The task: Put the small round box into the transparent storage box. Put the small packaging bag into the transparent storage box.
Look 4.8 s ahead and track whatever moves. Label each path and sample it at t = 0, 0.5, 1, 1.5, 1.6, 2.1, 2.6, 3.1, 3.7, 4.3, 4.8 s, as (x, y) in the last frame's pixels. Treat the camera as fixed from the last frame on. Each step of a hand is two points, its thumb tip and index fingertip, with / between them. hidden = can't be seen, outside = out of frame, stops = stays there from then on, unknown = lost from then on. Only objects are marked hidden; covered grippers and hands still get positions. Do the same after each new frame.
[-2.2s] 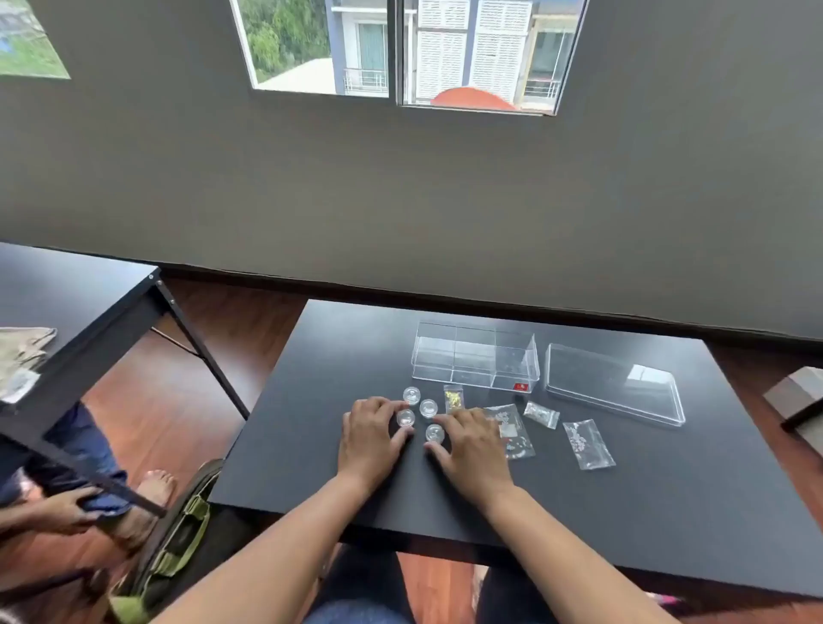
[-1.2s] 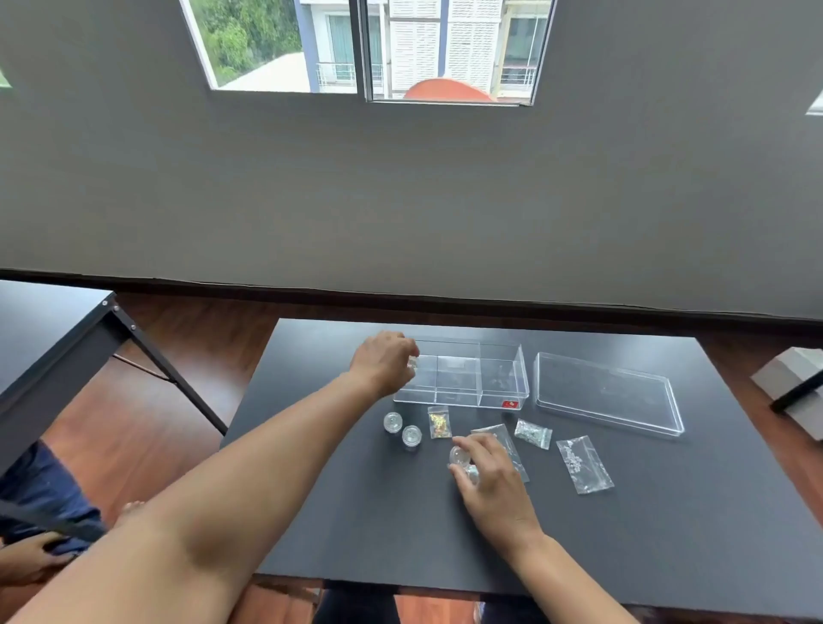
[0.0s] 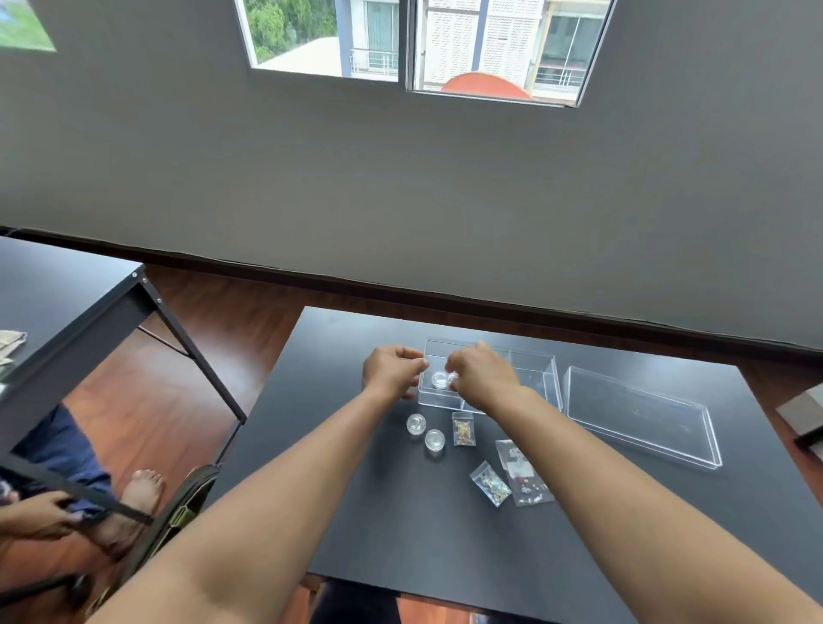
small round clear box: (415, 423) (415, 423) (411, 423) (436, 356) (444, 357) (440, 363) stops
small round clear box: (435, 440) (435, 440) (434, 442) (450, 450) (452, 451) (468, 423) (454, 359) (453, 370) stops
small bag of yellow beads: (463, 430) (463, 430) (463, 430) (463, 430) (463, 430) (463, 430) (463, 430) (463, 430) (463, 430) (461, 438) (459, 449)
small bag of multicolored beads: (490, 484) (490, 484) (490, 484) (490, 484) (490, 484) (490, 484) (490, 484) (490, 484) (491, 485) (487, 490) (569, 464)
left hand: (427, 361)/(423, 358) (395, 421)/(409, 407) (416, 428)/(417, 413) (444, 355)/(444, 343) (451, 353)/(453, 342) (440, 350)/(455, 340) (423, 368)/(421, 355) (423, 368)/(421, 355) (446, 410)/(444, 408) (467, 439)/(453, 423) (455, 441)/(458, 438)
right hand: (453, 379)/(446, 365) (446, 429)/(447, 422) (428, 448)/(436, 433) (445, 455)/(449, 443) (447, 454)/(451, 442) (463, 430)/(468, 415) (452, 362)/(452, 346) (456, 366)/(452, 354) (490, 465)/(488, 462) (482, 481)/(485, 480) (560, 456)/(571, 434)

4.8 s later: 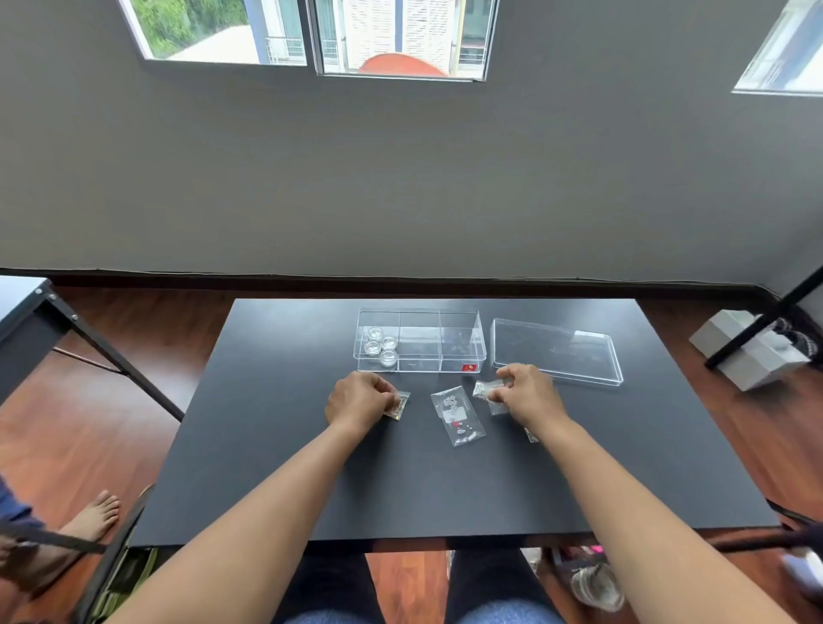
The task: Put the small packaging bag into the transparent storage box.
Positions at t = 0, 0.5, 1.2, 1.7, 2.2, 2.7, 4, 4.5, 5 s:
small bag of yellow beads: (397, 405) (407, 380) (414, 345) (412, 357) stops
small bag of multicolored beads: (496, 401) (486, 393) (498, 378) (437, 331) (416, 339) (423, 348) stops
small bag of pale beads: (487, 389) (496, 408) (503, 385) (442, 336) (430, 341) (419, 345) stops
clear bag with red and white pieces: (457, 416) (457, 416) (457, 416) (457, 416) (457, 416) (457, 416) (463, 408) (464, 316) (463, 340)
clear bag of silvery pieces: (531, 434) (531, 434) (531, 434) hidden hidden hidden (529, 413) stops
left hand: (394, 399)/(396, 396) (403, 369)/(401, 376) (410, 328)/(409, 326) (363, 320)/(359, 307) (354, 338)/(357, 320) (355, 337)/(354, 319) (464, 401)/(454, 384) (469, 314)/(463, 299) (461, 338)/(457, 317)
right hand: (488, 395)/(497, 376) (489, 402)/(497, 396) (514, 379)/(502, 376) (446, 325)/(444, 326) (431, 329)/(417, 325) (437, 321)/(428, 317) (524, 413)/(532, 406) stops

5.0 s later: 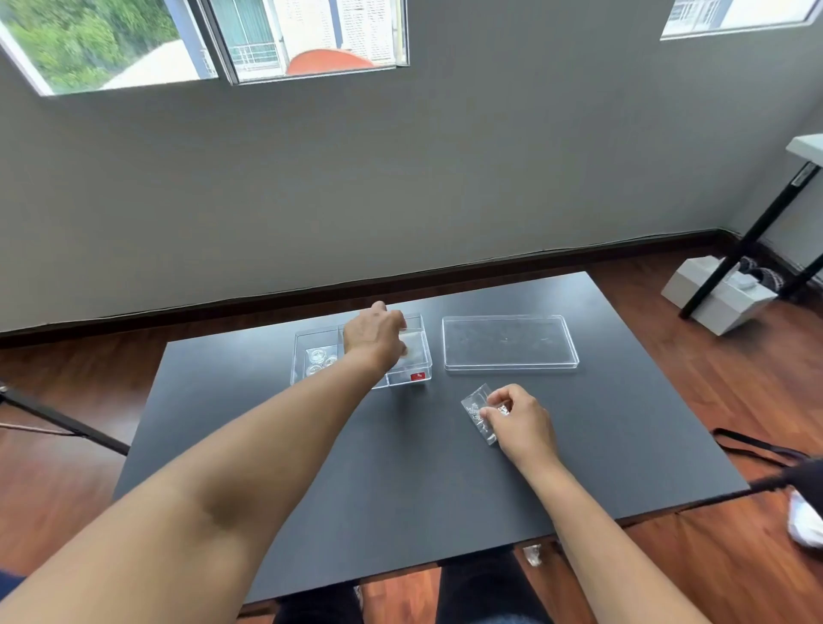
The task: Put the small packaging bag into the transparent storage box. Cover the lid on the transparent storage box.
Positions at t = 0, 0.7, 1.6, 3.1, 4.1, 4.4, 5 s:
clear bag of silvery pieces: (484, 412) (462, 375) (400, 340) (402, 348) stops
clear rectangular lid: (509, 342) (509, 342) (509, 342) (508, 341) (391, 303) (353, 329) (360, 345)
left hand: (407, 346)/(402, 324) (323, 336)/(317, 319) (288, 380)/(294, 347) (496, 360)/(461, 327) (337, 324)/(341, 301) (293, 350)/(283, 332) (300, 361)/(289, 347)
right hand: (482, 410)/(488, 404) (461, 371)/(467, 367) (406, 330)/(407, 331) (562, 350)/(590, 344) (440, 312)/(466, 295) (396, 334)/(426, 313) (406, 350)/(423, 342)

